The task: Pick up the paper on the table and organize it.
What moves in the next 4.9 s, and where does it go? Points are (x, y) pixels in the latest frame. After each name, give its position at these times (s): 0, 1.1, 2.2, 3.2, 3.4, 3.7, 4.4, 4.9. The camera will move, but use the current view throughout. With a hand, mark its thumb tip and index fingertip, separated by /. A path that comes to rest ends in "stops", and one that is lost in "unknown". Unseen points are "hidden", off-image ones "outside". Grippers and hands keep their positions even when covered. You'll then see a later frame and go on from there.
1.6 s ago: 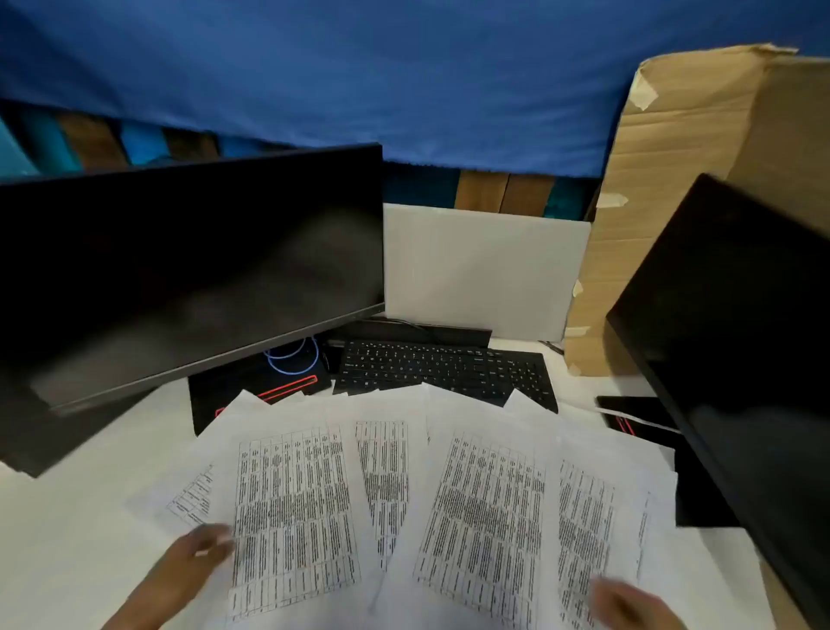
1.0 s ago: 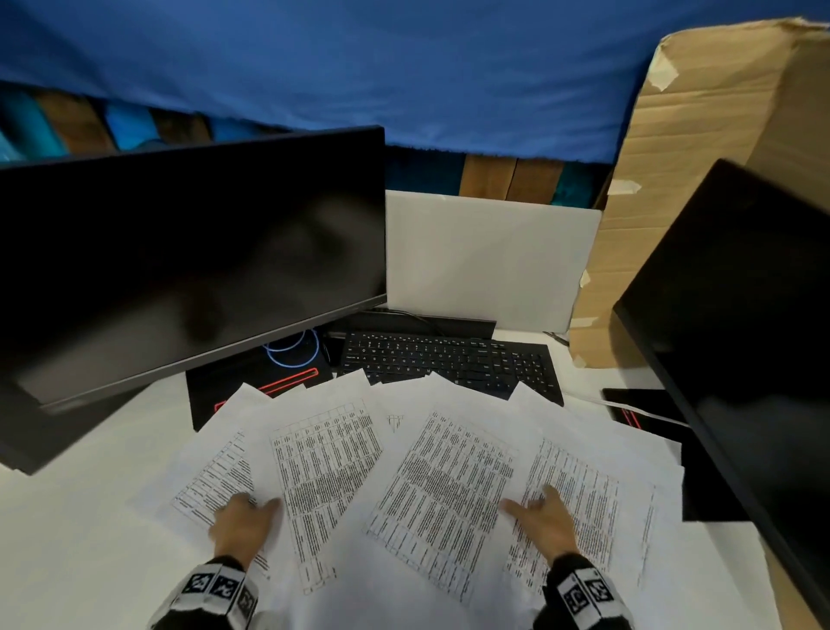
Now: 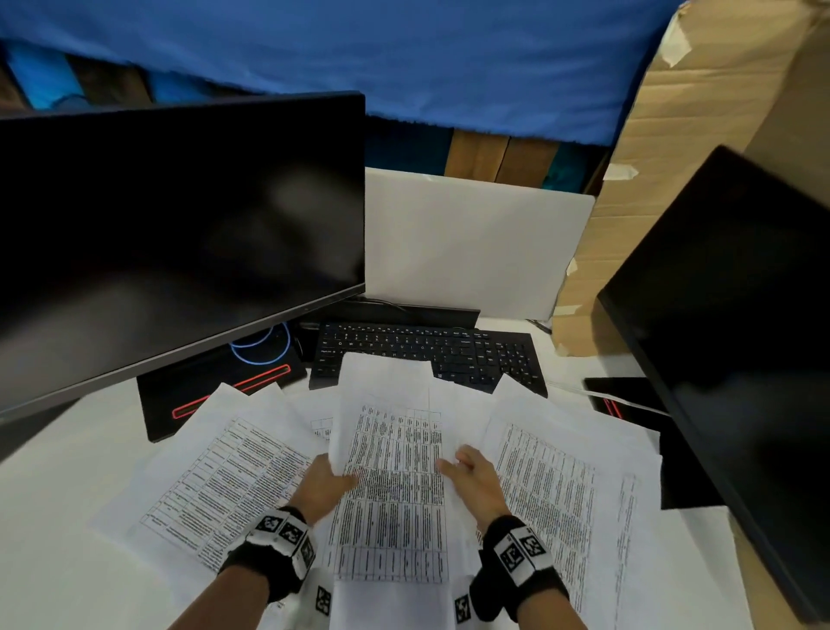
stack of printed paper sheets: (393, 491) (379, 448) (361, 416) (366, 417) (365, 418) (357, 420) (350, 412) (425, 405)
batch of printed sheets: (555, 500) (555, 500) (539, 514) (550, 526) (553, 526) (551, 506) (691, 331) hidden
left hand: (362, 480)/(347, 478) (314, 464)/(323, 390) (317, 445)/(283, 422) (314, 442)/(311, 422) (313, 444)/(314, 427) (308, 445)/(306, 427) (307, 424)/(310, 410) (358, 400)/(363, 385)
right hand: (434, 461)/(459, 467) (439, 436)/(449, 399) (557, 544)/(640, 548) (568, 555)/(618, 555) (602, 552)/(623, 538) (594, 521)/(622, 512) (733, 398)/(742, 381) (502, 417)/(508, 390)

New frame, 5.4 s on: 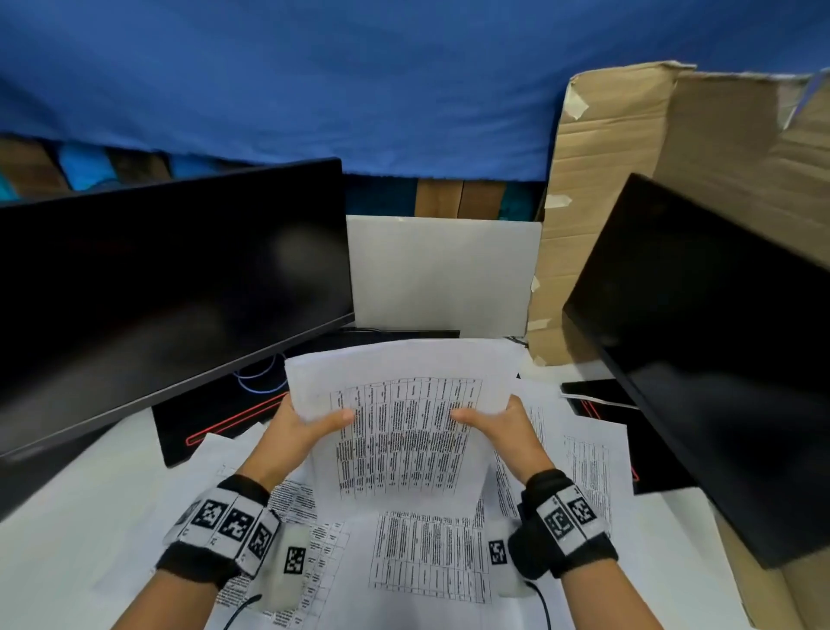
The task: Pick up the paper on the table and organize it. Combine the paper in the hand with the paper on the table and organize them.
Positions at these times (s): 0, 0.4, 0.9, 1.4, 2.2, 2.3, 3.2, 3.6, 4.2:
stack of printed paper sheets: (402, 429) (393, 422) (433, 451) (423, 437) (453, 383) (454, 384) (384, 378) (381, 339) (387, 432)
batch of printed sheets: (195, 494) (195, 494) (247, 539) (264, 524) (237, 457) (216, 417) hidden hidden hidden
left hand: (356, 419)/(353, 378) (358, 427)/(349, 403) (194, 586)/(117, 606) (244, 539)/(232, 550) (181, 473)/(182, 493) (161, 439)/(167, 436) (316, 367)/(314, 340) (346, 363)/(301, 315) (336, 404)/(338, 368)
right hand: (454, 407)/(472, 393) (418, 435)/(459, 415) (458, 439)/(463, 439) (477, 418)/(477, 424) (486, 396)/(496, 389) (487, 395)/(494, 391) (464, 351)/(446, 369) (438, 375)/(452, 358) (429, 400)/(438, 375)

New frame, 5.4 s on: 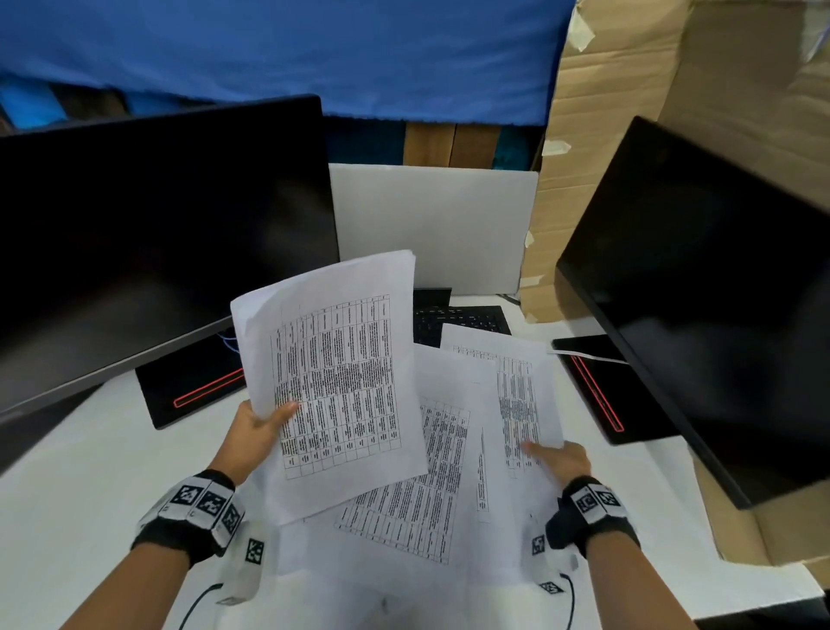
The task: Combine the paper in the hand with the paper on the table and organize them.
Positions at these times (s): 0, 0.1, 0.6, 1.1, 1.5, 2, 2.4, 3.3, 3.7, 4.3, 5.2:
stack of printed paper sheets: (337, 383) (336, 385) (334, 390) (338, 385) (338, 372) (397, 330) (394, 354) (386, 379) (449, 371) (444, 373) (452, 403)
batch of printed sheets: (516, 409) (502, 407) (511, 382) (565, 343) (552, 231) hidden hidden hidden hidden hidden hidden
batch of printed sheets: (415, 507) (415, 507) (415, 507) (415, 507) (415, 507) (415, 507) (415, 507) (415, 507) (370, 482) (370, 494) (369, 492)
left hand: (299, 399)/(295, 380) (297, 400)/(296, 389) (293, 403)/(294, 392) (300, 397)/(296, 389) (322, 369)/(321, 364) (304, 333)/(333, 331) (347, 377)/(341, 336) (335, 353)/(335, 321) (263, 449)/(227, 439) (293, 454)/(262, 444) (337, 447)/(305, 440)
right hand: (518, 447)/(552, 454) (510, 454)/(530, 454) (541, 429)/(545, 427) (625, 363)/(631, 355) (596, 302)/(606, 282) (459, 354)/(465, 332) (437, 370)/(451, 344) (432, 366)/(437, 345) (484, 364)/(505, 355) (475, 369)/(489, 375) (495, 404)/(500, 398)

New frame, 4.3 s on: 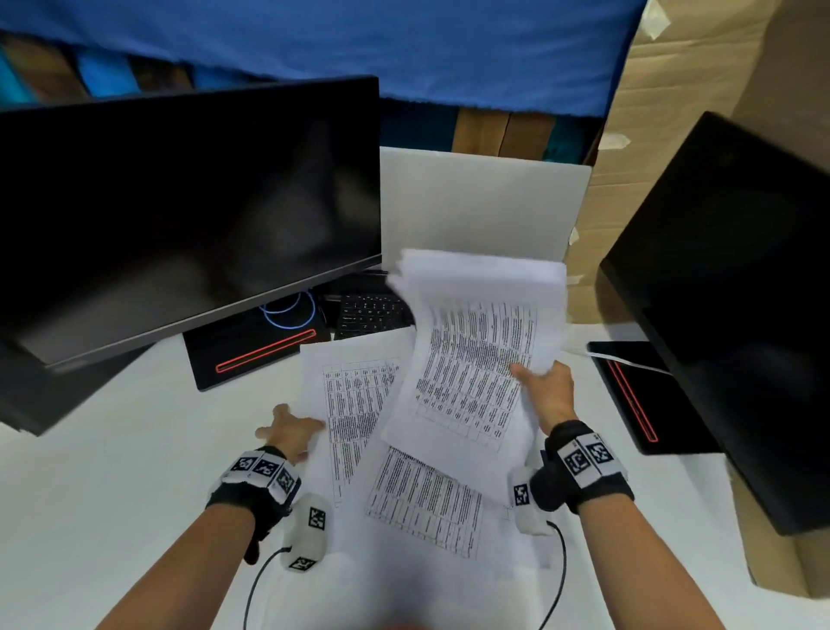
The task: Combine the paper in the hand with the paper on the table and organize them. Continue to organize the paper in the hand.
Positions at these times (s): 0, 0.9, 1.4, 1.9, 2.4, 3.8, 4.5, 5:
stack of printed paper sheets: (477, 364) (482, 394) (475, 407) (503, 394) (498, 392) (428, 322) (439, 272) (420, 365)
batch of printed sheets: (396, 474) (396, 471) (394, 475) (394, 457) (404, 462) (401, 269) hidden hidden
left hand: (324, 427)/(294, 415) (366, 426)/(335, 415) (380, 425)/(356, 426) (360, 448)/(323, 412) (368, 474)/(327, 423) (339, 339)/(347, 331) (384, 349)/(352, 292) (383, 331)/(350, 275)
right hand: (509, 363)/(522, 370) (527, 400)/(531, 395) (522, 417)/(522, 414) (546, 407)/(549, 403) (543, 402)/(548, 396) (509, 363)/(514, 348) (493, 338)/(508, 309) (475, 343)/(488, 317)

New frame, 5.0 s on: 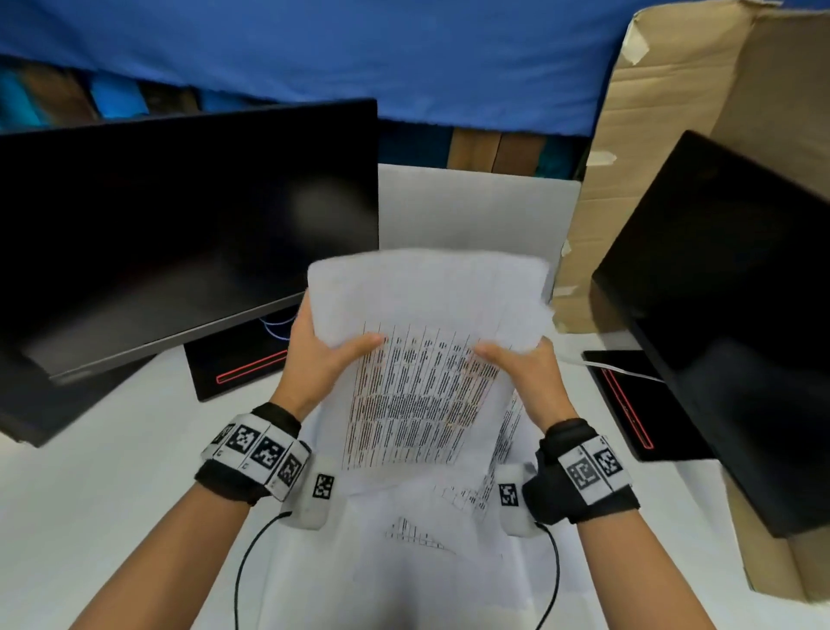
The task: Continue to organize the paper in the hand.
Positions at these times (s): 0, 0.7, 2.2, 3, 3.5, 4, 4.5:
stack of printed paper sheets: (418, 370) (409, 382) (292, 388) (287, 385) (308, 376) (390, 376) (405, 314)
batch of printed sheets: (447, 507) (447, 507) (413, 414) (441, 413) (533, 255) hidden hidden
left hand: (382, 338)/(350, 284) (375, 382)/(361, 353) (244, 392)/(243, 396) (242, 391)/(243, 386) (270, 368)/(268, 370) (321, 380)/(319, 370) (347, 327)/(337, 292)
right hand: (471, 349)/(483, 324) (446, 369)/(462, 348) (423, 424)/(458, 432) (474, 431)/(485, 426) (581, 309)/(603, 316) (458, 360)/(465, 338) (474, 336)/(488, 320)

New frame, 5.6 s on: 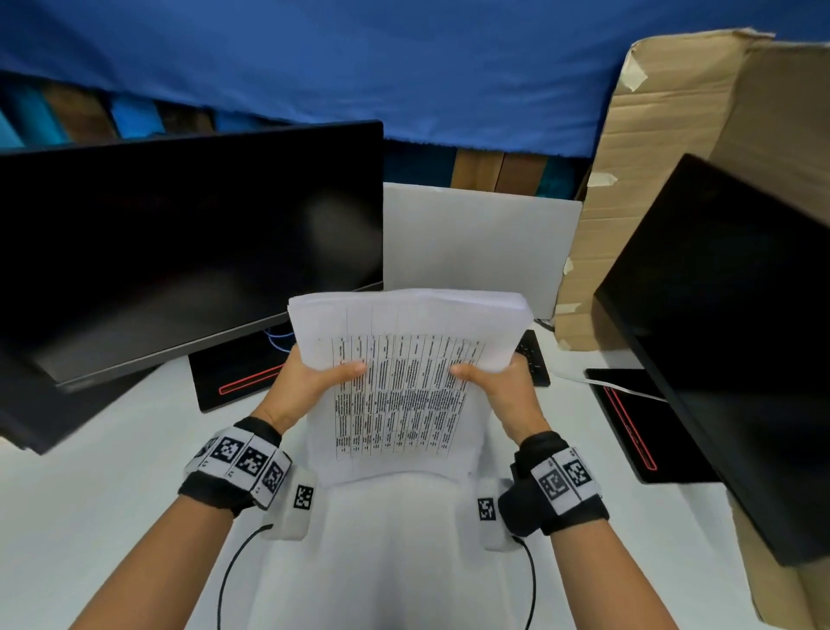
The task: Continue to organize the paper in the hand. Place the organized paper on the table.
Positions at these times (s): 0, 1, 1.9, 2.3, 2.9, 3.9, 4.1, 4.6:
stack of printed paper sheets: (402, 387) (399, 379) (408, 395) (418, 403) (424, 374) (415, 387) (420, 364) (412, 369)
left hand: (366, 371)/(366, 332) (366, 347)/(362, 324) (382, 342)/(390, 330) (392, 379)/(395, 363) (331, 366)/(334, 346) (331, 390)/(325, 371) (311, 346)/(269, 298) (386, 342)/(364, 357)
right hand: (449, 372)/(461, 344) (440, 364)/(442, 345) (412, 353)/(417, 318) (427, 326)/(419, 316) (523, 341)/(520, 325) (492, 391)/(500, 382) (498, 348)/(512, 352) (461, 326)/(464, 321)

